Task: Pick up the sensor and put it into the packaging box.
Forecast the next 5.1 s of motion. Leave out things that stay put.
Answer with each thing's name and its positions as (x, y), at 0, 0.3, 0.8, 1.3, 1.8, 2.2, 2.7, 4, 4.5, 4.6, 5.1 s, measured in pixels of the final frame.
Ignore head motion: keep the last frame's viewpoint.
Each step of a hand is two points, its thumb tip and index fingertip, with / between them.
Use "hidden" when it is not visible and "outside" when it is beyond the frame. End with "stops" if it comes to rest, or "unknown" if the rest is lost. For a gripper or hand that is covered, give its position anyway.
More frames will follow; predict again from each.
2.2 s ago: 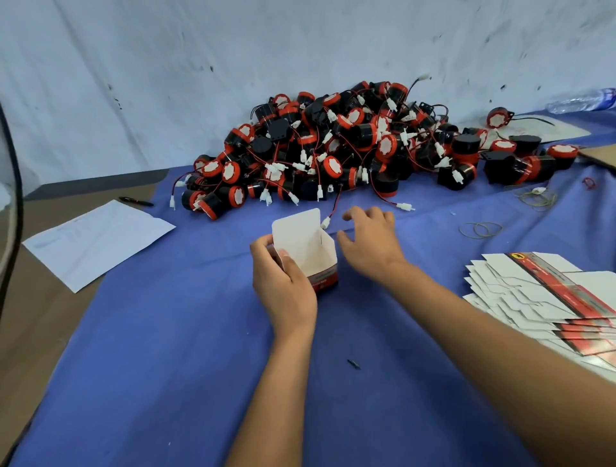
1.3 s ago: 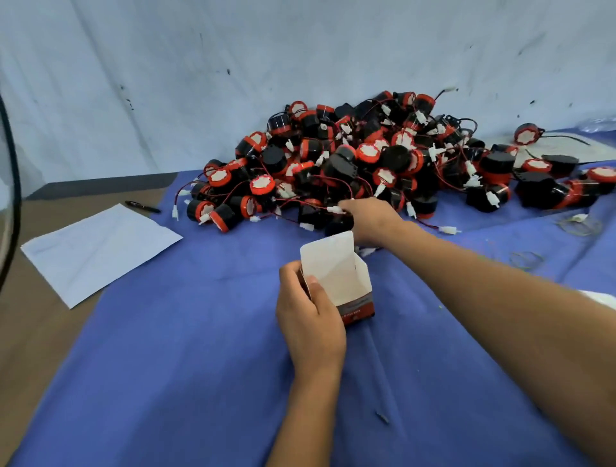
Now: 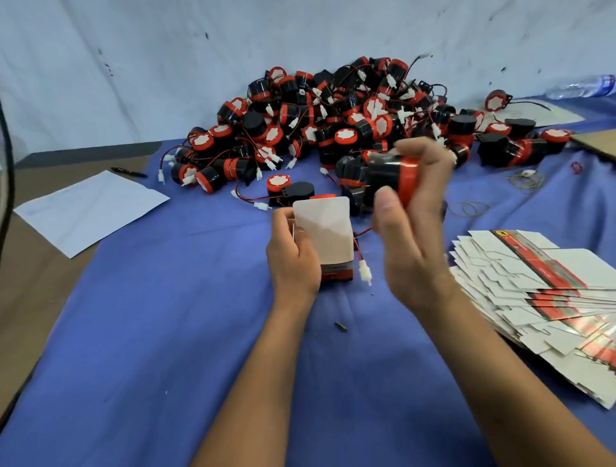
red and white packaging box: (324, 241) (324, 250) (333, 231) (336, 235) (337, 228) (341, 226) (339, 227) (351, 230) stops
black and red wired sensor: (390, 180) (330, 225) (338, 249) hidden hidden hidden hidden hidden hidden hidden hidden
left hand: (295, 230)/(301, 217) (311, 234)/(320, 223) (323, 238)/(323, 225) (338, 240)/(334, 231) (344, 235)/(331, 233) (328, 240)/(327, 244) (340, 241)/(334, 238) (350, 241)/(343, 233) (344, 239)/(344, 235) (344, 242)/(345, 235) (339, 243)/(342, 244)
right hand: (378, 187)/(393, 155) (324, 245)/(329, 204) (341, 250)/(332, 258) (332, 231)/(341, 230) (356, 233)/(347, 229) (323, 229)/(327, 232) (335, 235)/(339, 241) (357, 226)/(354, 233) (345, 228)/(344, 237) (340, 229)/(345, 247) (315, 202)/(338, 236)

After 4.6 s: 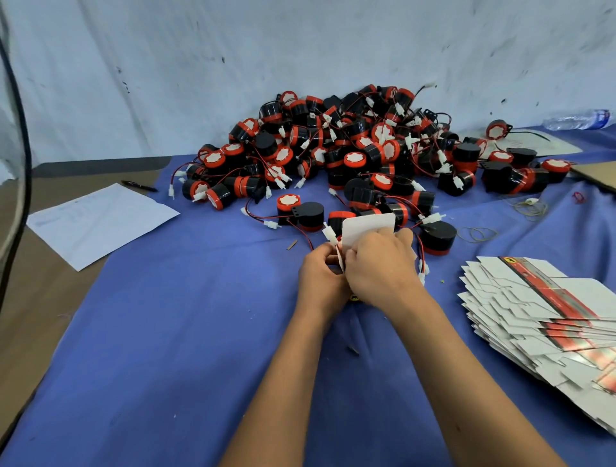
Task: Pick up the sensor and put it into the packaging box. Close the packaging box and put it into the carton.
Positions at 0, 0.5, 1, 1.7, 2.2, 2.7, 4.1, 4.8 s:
red and white packaging box: (362, 250) (367, 250) (367, 252) (375, 254) (382, 254) (368, 270) (357, 282) (357, 280)
left hand: (357, 265)/(357, 257) (351, 265)/(355, 267) (363, 272)/(366, 257) (355, 281)/(372, 252) (366, 251)/(366, 252) (354, 269)/(358, 248) (356, 302)/(349, 252) (350, 291)/(346, 261)
right hand: (352, 252)/(358, 270) (330, 225)/(351, 259) (356, 251)/(361, 270) (363, 264)/(356, 266) (376, 273)/(381, 290) (383, 261)/(373, 245) (368, 264)/(353, 256) (363, 280)/(361, 275)

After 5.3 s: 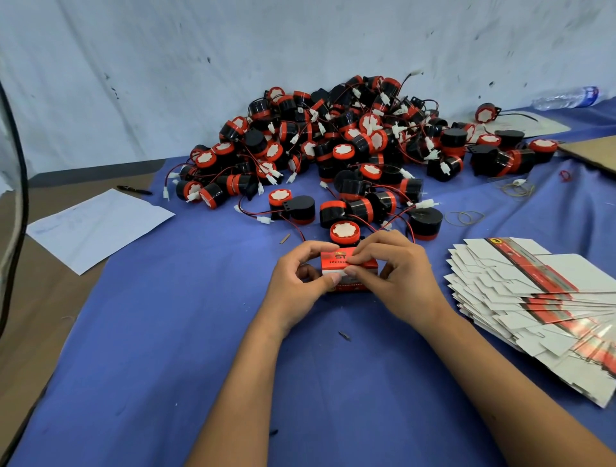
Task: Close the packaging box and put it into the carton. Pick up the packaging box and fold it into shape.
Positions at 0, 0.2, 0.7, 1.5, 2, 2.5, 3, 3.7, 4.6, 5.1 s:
red and white packaging box: (346, 269) (347, 268) (347, 266) (349, 261) outside hidden hidden hidden hidden hidden
red and white packaging box: (526, 266) (526, 266) (526, 266) (526, 266) (526, 266) (526, 266) (514, 260) (368, 230) (341, 242) (362, 255)
left hand: (339, 274)/(337, 251) (336, 269)/(342, 253) (339, 271)/(340, 255) (340, 278)/(340, 259) outside outside (474, 247)/(459, 230) (360, 231)/(368, 226) (324, 258)/(320, 229) (378, 284)/(366, 235)
right hand: (349, 269)/(354, 264) (348, 267)/(353, 264) (350, 268)/(355, 265) (364, 278)/(362, 273) outside outside (518, 274)/(569, 261) (408, 215)/(409, 207) (340, 246)/(365, 255) (379, 212)/(352, 256)

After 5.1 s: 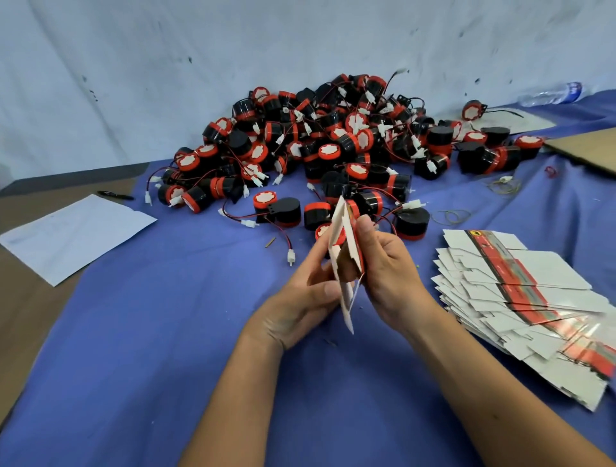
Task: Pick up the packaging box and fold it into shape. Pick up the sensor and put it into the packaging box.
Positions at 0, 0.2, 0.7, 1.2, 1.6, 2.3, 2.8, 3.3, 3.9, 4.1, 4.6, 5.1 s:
red and white packaging box: (346, 258) (341, 255) (294, 249) (311, 246) (308, 249) (318, 254) (324, 255) (312, 248) (266, 254) (270, 258) (289, 276) (294, 258)
black and red wired sensor: (322, 233) (322, 233) (322, 233) (322, 233) (322, 233) (322, 233) (322, 233) (322, 233) (322, 233) (324, 245) (274, 217) (302, 252)
left hand: (359, 290)/(350, 237) (353, 273)/(349, 238) (292, 242)/(293, 221) (276, 222)/(302, 216) (282, 231)/(298, 220) (293, 227)/(311, 210) (284, 229)/(313, 205) (278, 226)/(305, 218) (241, 270)/(248, 259) (246, 266)/(254, 257) (268, 246)/(278, 253) (264, 246)/(282, 254)
right hand: (360, 214)/(336, 260) (358, 216)/(340, 265) (304, 278)/(312, 227) (317, 257)/(324, 231) (293, 280)/(315, 237) (305, 252)/(307, 231) (319, 253)/(311, 228) (302, 268)/(304, 250) (316, 254)/(343, 219) (314, 258)/(331, 236) (247, 233)/(284, 205) (300, 267)/(306, 248)

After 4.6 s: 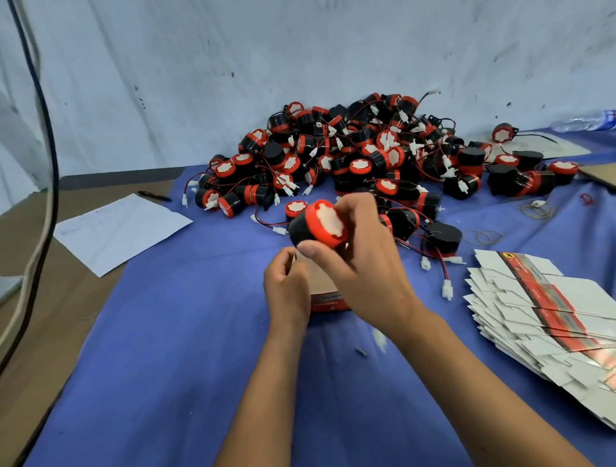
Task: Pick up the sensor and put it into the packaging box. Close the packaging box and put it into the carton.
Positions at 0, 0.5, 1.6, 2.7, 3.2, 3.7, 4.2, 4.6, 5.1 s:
red and white packaging box: (322, 284) (327, 267) (344, 256) (353, 257) (353, 259) (360, 262) (364, 268) (359, 281) (361, 280)
black and red wired sensor: (320, 227) (335, 262) hidden hidden hidden hidden (362, 278) hidden hidden
left hand: (305, 254)/(312, 262) (300, 254)/(315, 263) (352, 268)/(348, 263) (348, 276)/(356, 256) (367, 292)/(356, 266) (370, 295)/(361, 257) (362, 292)/(356, 255) (362, 274)/(354, 259) (360, 291)/(357, 266)
right hand: (299, 241)/(331, 217) (335, 277)/(341, 258) (346, 258)/(336, 254) (342, 258)/(341, 275) (348, 269)/(348, 277) (354, 282)/(367, 302) (376, 263)/(372, 254) (377, 282)/(367, 262) (360, 286)/(358, 261)

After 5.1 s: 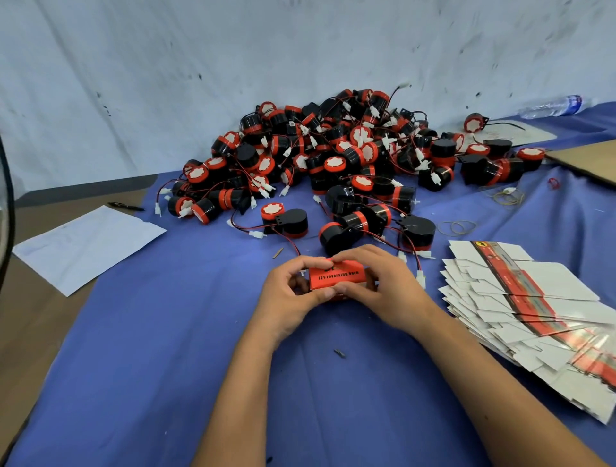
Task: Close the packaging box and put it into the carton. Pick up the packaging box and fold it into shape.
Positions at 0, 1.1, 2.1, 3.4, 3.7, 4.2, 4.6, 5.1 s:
red and white packaging box: (511, 270) (511, 270) (511, 270) (490, 266) (470, 225) (314, 250) (335, 264) (335, 270)
left hand: (337, 291)/(331, 266) (326, 280)/(323, 274) (341, 287)/(346, 276) (460, 260)/(456, 252) (426, 227)/(412, 205) (299, 268)/(309, 256) (326, 290)/(332, 267) (338, 284)/(340, 244)
right hand: (336, 285)/(333, 260) (344, 277)/(333, 266) (374, 307)/(365, 282) (497, 272)/(537, 260) (502, 223)/(524, 207) (323, 267)/(339, 242) (334, 260)/(348, 267) (339, 262)/(345, 256)

